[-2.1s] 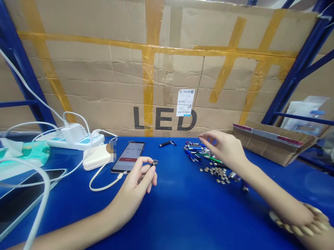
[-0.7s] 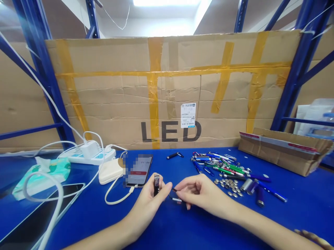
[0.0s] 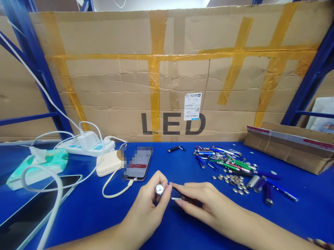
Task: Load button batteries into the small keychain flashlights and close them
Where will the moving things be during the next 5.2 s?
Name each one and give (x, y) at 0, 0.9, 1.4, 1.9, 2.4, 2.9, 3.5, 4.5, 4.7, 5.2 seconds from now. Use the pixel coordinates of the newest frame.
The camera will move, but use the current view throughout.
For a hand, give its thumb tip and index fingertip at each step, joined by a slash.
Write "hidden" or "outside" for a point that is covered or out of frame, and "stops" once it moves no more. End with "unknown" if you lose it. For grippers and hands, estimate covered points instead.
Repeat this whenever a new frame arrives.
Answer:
black keychain flashlight: (159, 192) (165, 213) (167, 188) (175, 193) (166, 183) (182, 172) (168, 156) (175, 158) (175, 159) (171, 156)
black carabiner clip: (180, 197) (183, 204) (188, 180) (185, 186) (182, 177) (192, 166) (180, 161) (186, 157) stops
left hand: (169, 182)/(160, 193) (173, 199)/(164, 212) (173, 186)/(171, 188) (177, 194)/(179, 202) (172, 182)/(175, 184) (163, 183)/(167, 174) (167, 188)/(169, 182) (168, 186)/(170, 183) (169, 188)/(171, 184) (166, 184)/(167, 180)
right hand: (179, 202)/(172, 202) (179, 204)/(188, 221) (187, 180)/(185, 192) (186, 185)/(185, 200) (181, 179)/(183, 195) (190, 167)/(195, 168) (202, 154)/(197, 150) (187, 170)/(184, 162) (181, 174)/(176, 166) (207, 150)/(199, 149)

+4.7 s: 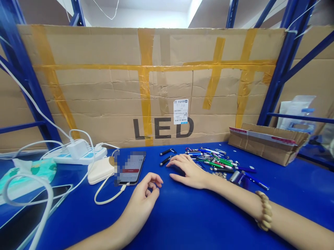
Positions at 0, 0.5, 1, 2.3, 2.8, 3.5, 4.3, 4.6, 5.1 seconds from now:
black flashlight with silver end: hidden hidden hidden hidden (202, 149) (169, 182) (149, 169) (149, 171) (149, 176)
left hand: (160, 188)/(162, 185) (157, 185)/(158, 181) (156, 184)/(157, 182) (155, 185)/(157, 182) (157, 186)/(157, 183) (172, 190)/(174, 196) (156, 170)/(153, 187) (160, 171)/(156, 184) (157, 172)/(159, 192)
right hand: (171, 175)/(167, 168) (195, 152)/(188, 151) (197, 154)/(193, 151) (197, 156)/(194, 151) (201, 151)/(198, 149) (167, 185)/(164, 177) (209, 154)/(207, 155) (208, 158)/(207, 158) (196, 151)/(197, 152)

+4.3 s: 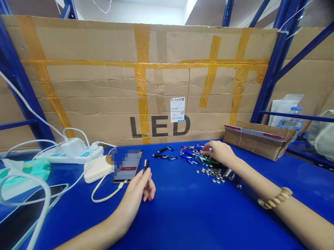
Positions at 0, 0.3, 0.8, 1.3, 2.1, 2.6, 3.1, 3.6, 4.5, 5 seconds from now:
black flashlight with silver end: (146, 167) (147, 168) (146, 173) (159, 185) (158, 184) (153, 180) (152, 176) (150, 181) (155, 187) (155, 187)
silver button battery: hidden hidden hidden hidden hidden hidden (182, 176) (173, 175) (165, 180) (163, 184)
left hand: (153, 167)/(151, 183) (157, 168)/(153, 180) (154, 169)/(156, 189) (164, 184)/(166, 192) (165, 184)/(169, 188) (161, 180)/(163, 181) (162, 175)/(164, 179) (162, 176)/(165, 181) (165, 183)/(162, 197) (165, 183)/(168, 190)
right hand: (205, 151)/(203, 152) (204, 154)/(202, 155) (192, 148)/(193, 149) (173, 169)/(172, 170) (196, 176)/(193, 171) (191, 175)/(190, 172) (182, 179)/(181, 177) (175, 175)/(171, 176) (168, 181)/(165, 180) (170, 186)/(160, 182)

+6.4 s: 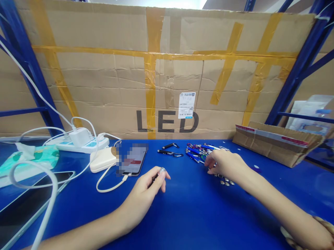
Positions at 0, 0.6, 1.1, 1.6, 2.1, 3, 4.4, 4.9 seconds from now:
black flashlight with silver end: (158, 174) (158, 174) (161, 183) (163, 185) (162, 183) (160, 178) (162, 185) (161, 184)
silver button battery: hidden (196, 169) (175, 172) (173, 180) hidden hidden hidden hidden
silver button battery: hidden hidden hidden hidden hidden hidden (175, 170) (172, 180)
left hand: (165, 170)/(169, 182) (166, 169)/(169, 181) (173, 182)/(175, 185) (174, 187)/(179, 188) (173, 181)/(176, 187) (169, 173)/(172, 182) (174, 183)/(176, 186) (172, 183)/(173, 191)
right hand: (213, 171)/(207, 167) (200, 170)/(196, 168) (178, 174)/(174, 174) (172, 182)/(170, 179) (175, 174)/(176, 169) (196, 169)/(196, 170) (177, 171)/(174, 172) (174, 181)/(172, 182)

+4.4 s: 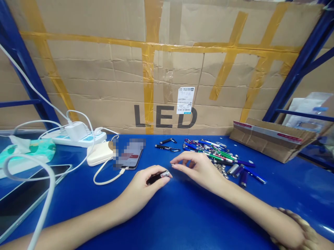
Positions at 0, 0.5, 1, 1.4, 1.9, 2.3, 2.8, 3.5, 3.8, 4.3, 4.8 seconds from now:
black flashlight with silver end: (158, 178) (157, 177) (158, 175) (154, 166) (154, 165) (154, 166) (156, 167) (158, 173) (157, 174) (161, 180) (158, 180)
silver button battery: (172, 164) (168, 173) (166, 174) hidden hidden hidden hidden hidden hidden hidden hidden
silver button battery: hidden hidden hidden hidden hidden hidden hidden hidden (177, 166) (175, 164) (168, 166)
left hand: (170, 176)/(172, 179) (168, 176)/(169, 184) (167, 175)/(169, 179) (162, 164)/(163, 179) (162, 163)/(162, 178) (162, 163)/(162, 175) (163, 165)/(165, 174) (167, 172)/(169, 178) (168, 172)/(169, 179) (173, 179)/(173, 187) (170, 176)/(172, 183)
right hand: (173, 165)/(171, 166) (170, 174)/(167, 175) (172, 180)/(166, 179) (197, 140)/(193, 140) (204, 147)/(198, 148) (200, 151)/(193, 153) (214, 171)/(213, 167) (187, 159)/(183, 159) (178, 167)/(172, 167) (172, 166)/(172, 164) (167, 169)/(166, 168)

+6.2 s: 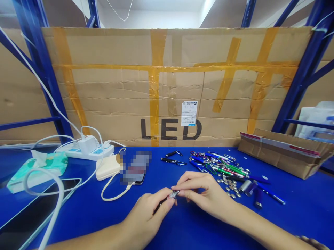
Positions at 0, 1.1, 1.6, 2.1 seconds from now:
black flashlight with silver end: (167, 199) (162, 178) (160, 179) (164, 188)
left hand: (175, 197)/(177, 208) (166, 176)/(165, 188) (170, 179)/(169, 183) (170, 189)/(172, 185)
right hand: (177, 191)/(171, 194) (179, 180)/(178, 183) (196, 164)/(196, 169) (200, 162)/(200, 166)

